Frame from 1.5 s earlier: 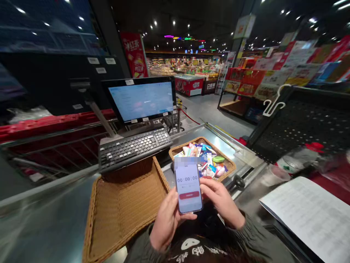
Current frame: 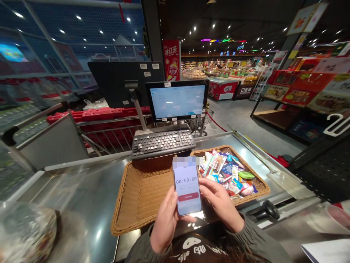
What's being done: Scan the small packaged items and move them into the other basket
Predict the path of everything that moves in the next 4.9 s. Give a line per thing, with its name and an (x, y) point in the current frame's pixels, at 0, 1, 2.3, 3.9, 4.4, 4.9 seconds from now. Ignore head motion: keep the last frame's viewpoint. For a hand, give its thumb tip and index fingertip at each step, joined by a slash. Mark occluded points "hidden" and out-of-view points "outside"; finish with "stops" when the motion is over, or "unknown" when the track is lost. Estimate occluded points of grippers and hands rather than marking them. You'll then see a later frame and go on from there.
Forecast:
smartphone: (186, 187) (189, 190) (205, 192) hidden (316, 235) (277, 237)
left hand: (179, 192)/(183, 181) (182, 194)/(187, 183) (195, 196)/(202, 190) (245, 205)/(246, 210) (231, 210)/(232, 213) (214, 211)/(216, 212)
right hand: (199, 186)/(193, 182) (203, 191)/(198, 186) (217, 194)/(210, 188) unknown

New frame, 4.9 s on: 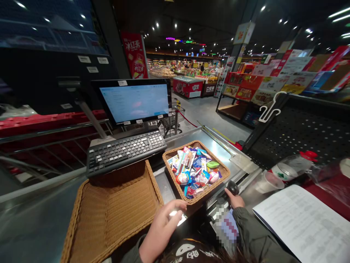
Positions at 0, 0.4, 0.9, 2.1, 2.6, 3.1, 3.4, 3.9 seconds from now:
black handheld barcode scanner: (232, 188) (239, 187) (157, 193) (138, 218) (158, 194) (208, 182) (223, 165) (214, 159)
left hand: (183, 211)/(186, 210) (180, 214)/(184, 209) (171, 217)/(171, 208) (154, 233)/(153, 230) (171, 215)/(173, 205) (186, 212)/(188, 202) (182, 191)/(184, 182) (183, 185)/(184, 176)
right hand: (225, 187)/(230, 195) (231, 189)/(231, 195) (161, 217)/(160, 204) unknown

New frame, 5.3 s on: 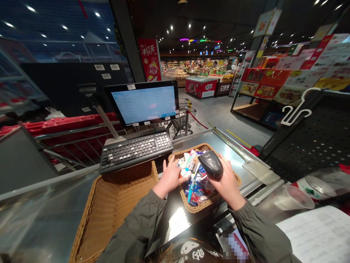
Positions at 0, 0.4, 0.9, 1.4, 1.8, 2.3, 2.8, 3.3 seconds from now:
black handheld barcode scanner: (211, 164) (210, 164) (211, 163) (200, 172) (186, 161) (172, 165) (169, 166) (160, 162)
egg-shaped candy: (185, 174) (185, 170) (183, 173) (180, 155) (168, 147) (153, 148) (149, 148) (140, 158)
left hand: (187, 178)/(181, 177) (185, 172)/(184, 168) (184, 165)/(185, 169) (174, 151)/(175, 156) (160, 144)/(160, 150) (143, 145)/(144, 152) (138, 146)/(140, 152) (129, 156)/(130, 162)
right hand: (209, 173)/(213, 158) (208, 172)/(212, 158) (209, 172)/(212, 158) (203, 181)/(201, 163) (192, 173)/(186, 156) (178, 176)/(172, 161) (174, 177)/(168, 163) (162, 173)/(158, 160)

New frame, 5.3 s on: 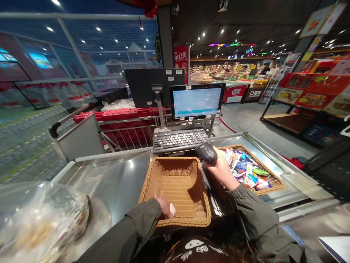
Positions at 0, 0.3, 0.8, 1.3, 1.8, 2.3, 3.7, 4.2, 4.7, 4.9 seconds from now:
black handheld barcode scanner: (206, 153) (227, 150) (259, 144) (249, 138) (243, 147) (232, 145) (217, 151) (211, 154) (201, 158) (199, 158)
slim brown snack bar: (235, 160) (235, 160) (235, 160) (233, 155) (226, 146) (213, 136) (204, 137) (190, 154) (185, 175) (183, 183)
left hand: (178, 211)/(172, 209) (201, 196)/(196, 191) (221, 172)/(218, 167) (233, 169)/(229, 159) (220, 151)/(220, 148) (203, 140)/(205, 137) (193, 140)/(196, 136) (184, 157)/(186, 153) (180, 176)/(180, 173) (180, 183)/(180, 180)
right hand: (205, 161)/(206, 150) (222, 158)/(223, 150) (253, 152)/(256, 143) (247, 145)/(248, 136) (244, 155)/(244, 142) (234, 154)/(231, 140) (222, 160)/(215, 148) (215, 164)/(210, 152) (205, 167)/(200, 154) (203, 167)/(197, 154)

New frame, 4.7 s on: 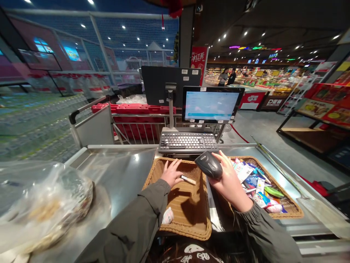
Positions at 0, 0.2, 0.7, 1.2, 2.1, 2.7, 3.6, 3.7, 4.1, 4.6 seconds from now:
black handheld barcode scanner: (209, 165) (206, 165) (200, 168) (215, 165) (267, 162) (265, 160) (248, 163) (246, 163) (244, 162) (239, 162)
slim brown snack bar: (188, 180) (185, 187) (177, 191) stops
flat teal and pink packet: (242, 171) (242, 171) (242, 171) (242, 171) (243, 170) (246, 168) (236, 141) (234, 140) (230, 139) (225, 138)
left hand: (183, 180)/(183, 176) (182, 187)/(182, 183) (177, 193)/(175, 190) (187, 184)/(183, 180) (234, 182)/(233, 172) (231, 172)/(232, 167) (218, 149)/(220, 141) (217, 148)/(219, 141) (214, 147)/(216, 140) (210, 146)/(212, 139)
right hand: (212, 176)/(208, 161) (210, 176)/(205, 161) (205, 180)/(199, 165) (218, 177)/(214, 162) (268, 173)/(269, 156) (266, 170)/(266, 154) (252, 173)/(250, 160) (249, 173)/(248, 160) (246, 173)/(244, 159) (242, 171)/(240, 159)

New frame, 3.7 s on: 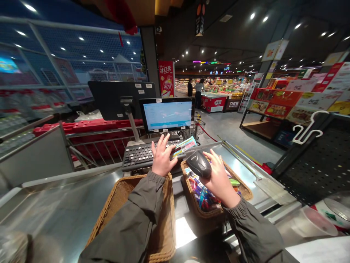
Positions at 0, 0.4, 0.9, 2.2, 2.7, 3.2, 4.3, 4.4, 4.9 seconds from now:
black handheld barcode scanner: (199, 165) (196, 165) (193, 166) (163, 171) (161, 172) (162, 172) (214, 155) (218, 154) (225, 157)
flat teal and pink packet: (184, 147) (180, 147) (175, 146) (137, 185) (140, 197) (136, 203) stops
left hand: (175, 156)/(176, 149) (172, 155)/(173, 148) (169, 155)/(170, 148) (134, 191)/(138, 182) (139, 201)/(141, 195) (135, 203)/(139, 200) (197, 184)/(193, 174) (202, 182)/(200, 175) (211, 183)/(208, 178)
right hand: (202, 174)/(200, 162) (199, 175)/(196, 162) (195, 175)/(193, 163) (167, 182)/(162, 170) (165, 183)/(161, 170) (165, 183)/(161, 170) (213, 165)/(213, 150) (217, 164)/(218, 149) (225, 165)/(226, 151)

